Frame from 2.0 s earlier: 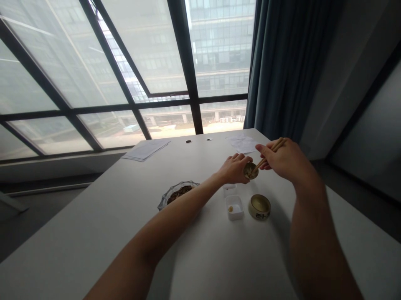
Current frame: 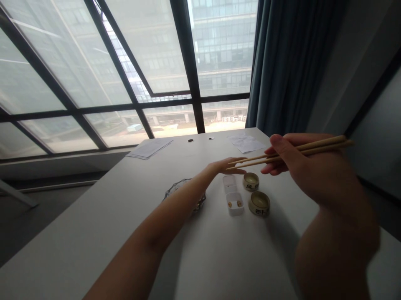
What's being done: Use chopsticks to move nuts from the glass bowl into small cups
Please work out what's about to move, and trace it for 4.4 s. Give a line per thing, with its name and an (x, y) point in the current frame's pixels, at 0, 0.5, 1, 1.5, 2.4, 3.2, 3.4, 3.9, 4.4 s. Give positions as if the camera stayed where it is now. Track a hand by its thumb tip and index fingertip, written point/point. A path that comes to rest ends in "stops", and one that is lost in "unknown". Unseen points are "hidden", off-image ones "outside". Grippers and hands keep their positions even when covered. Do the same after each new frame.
pair of wooden chopsticks: (291, 152) (298, 149) (299, 150) (288, 156) (231, 251) (231, 252) (230, 248) (228, 242) (222, 235)
left hand: (244, 174)/(246, 161) (227, 190)/(231, 178) (226, 191)/(229, 178) (222, 183)/(223, 171) outside outside outside outside outside
right hand: (267, 136)/(266, 149) (271, 128)/(273, 144) (269, 132)/(272, 145) (266, 130)/(261, 149) (236, 259)/(222, 255) (237, 261)/(221, 250) (236, 255)/(221, 246) (231, 242)/(222, 240) (222, 236)/(217, 234)

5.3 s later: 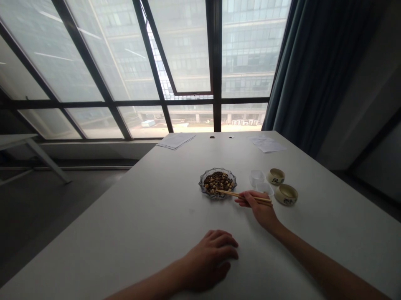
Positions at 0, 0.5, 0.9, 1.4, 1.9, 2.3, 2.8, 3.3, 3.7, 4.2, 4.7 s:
pair of wooden chopsticks: (244, 197) (252, 197) (293, 171) (290, 171) (266, 178) (244, 194) (247, 193) (282, 172) (286, 172) (269, 177) (251, 187)
small dark nut: hidden (226, 175) (265, 157) hidden hidden hidden hidden hidden hidden hidden hidden
small dark nut: hidden hidden hidden hidden hidden hidden (222, 186) (252, 167) hidden hidden hidden
right hand: (244, 191)/(240, 197) (255, 197)/(248, 198) (291, 165)/(285, 168) (285, 164)/(283, 168) (263, 173)/(259, 177) (241, 192)/(238, 195) (244, 189)/(239, 193) (277, 164)/(275, 170) (281, 163)/(280, 169) (265, 170)/(262, 176) (247, 183)/(245, 190)

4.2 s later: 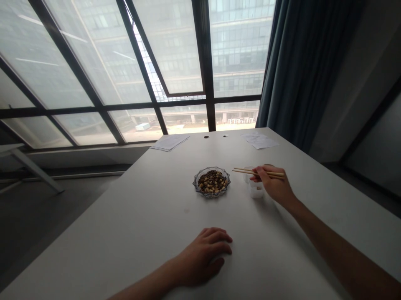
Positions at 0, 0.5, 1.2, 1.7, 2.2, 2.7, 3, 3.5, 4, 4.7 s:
pair of wooden chopsticks: (259, 172) (243, 183) (241, 185) (250, 176) (278, 161) (275, 164) (262, 168) (246, 179) (238, 179) (268, 177)
small dark nut: hidden hidden (221, 183) (224, 170) (250, 160) hidden hidden hidden hidden hidden
right hand: (254, 166)/(253, 172) (239, 179)/(237, 186) (237, 181)/(235, 187) (247, 171)/(244, 174) (274, 153)/(273, 159) (270, 155)/(270, 162) (258, 162)/(256, 167) (241, 176)/(237, 180) (233, 174)/(231, 179) (265, 169)/(262, 174)

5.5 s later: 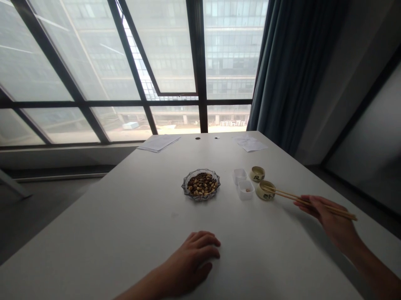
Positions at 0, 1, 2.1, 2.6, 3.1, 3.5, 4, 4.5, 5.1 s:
pair of wooden chopsticks: (307, 202) (248, 186) (229, 186) (249, 183) (311, 198) (312, 203) (314, 203) (255, 184) (228, 181)
small dark nut: hidden hidden (209, 181) (216, 174) (263, 180) hidden hidden hidden hidden
left hand: (205, 267)/(220, 264) (208, 273)/(221, 264) (210, 274)/(222, 264) (209, 274)/(221, 263) (206, 269)/(221, 264) (205, 269)/(220, 264) (205, 268)/(220, 264) (206, 269)/(221, 264) (208, 272)/(221, 264)
right hand: (310, 198)/(305, 198) (247, 182)/(241, 184) (227, 184)/(223, 188) (249, 177)/(244, 179) (312, 192)/(306, 193) (312, 200)/(310, 199) (318, 198)/(313, 199) (256, 177)/(252, 182) (222, 174)/(222, 182)

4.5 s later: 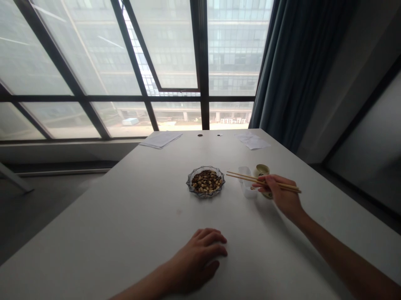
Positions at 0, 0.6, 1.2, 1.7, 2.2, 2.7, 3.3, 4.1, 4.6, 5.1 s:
pair of wooden chopsticks: (263, 182) (234, 178) (250, 176) (320, 187) (320, 200) (286, 188) (234, 180) (230, 183) (263, 184) (322, 206)
small dark nut: hidden hidden (221, 171) (266, 170) hidden hidden hidden hidden hidden hidden
small dark nut: hidden hidden hidden hidden hidden hidden hidden (214, 178) (230, 168) (274, 180)
right hand: (264, 175)/(259, 179) (229, 171)/(227, 179) (247, 166)/(244, 173) (320, 177)/(310, 181) (325, 191)/(317, 195) (290, 180)/(281, 183) (232, 174)/(229, 180) (228, 180)/(226, 188) (261, 179)/(255, 179) (319, 197)/(313, 197)

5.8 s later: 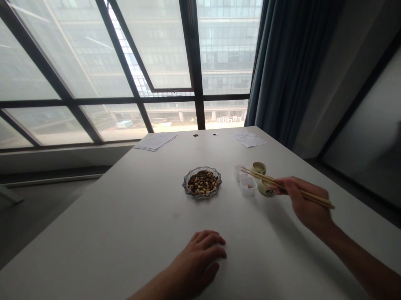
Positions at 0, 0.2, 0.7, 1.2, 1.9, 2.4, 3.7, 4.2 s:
pair of wooden chopsticks: (286, 187) (248, 178) (230, 178) (227, 181) (240, 181) (319, 193) (317, 197) (246, 179)
small dark nut: hidden hidden hidden hidden (212, 170) (268, 171) hidden hidden
right hand: (283, 181)/(275, 182) (246, 174)/(241, 178) (225, 176)/(222, 181) (224, 179)/(222, 184) (238, 177)/(234, 178) (322, 184)/(313, 187) (323, 189)/(311, 192) (245, 175)/(240, 181)

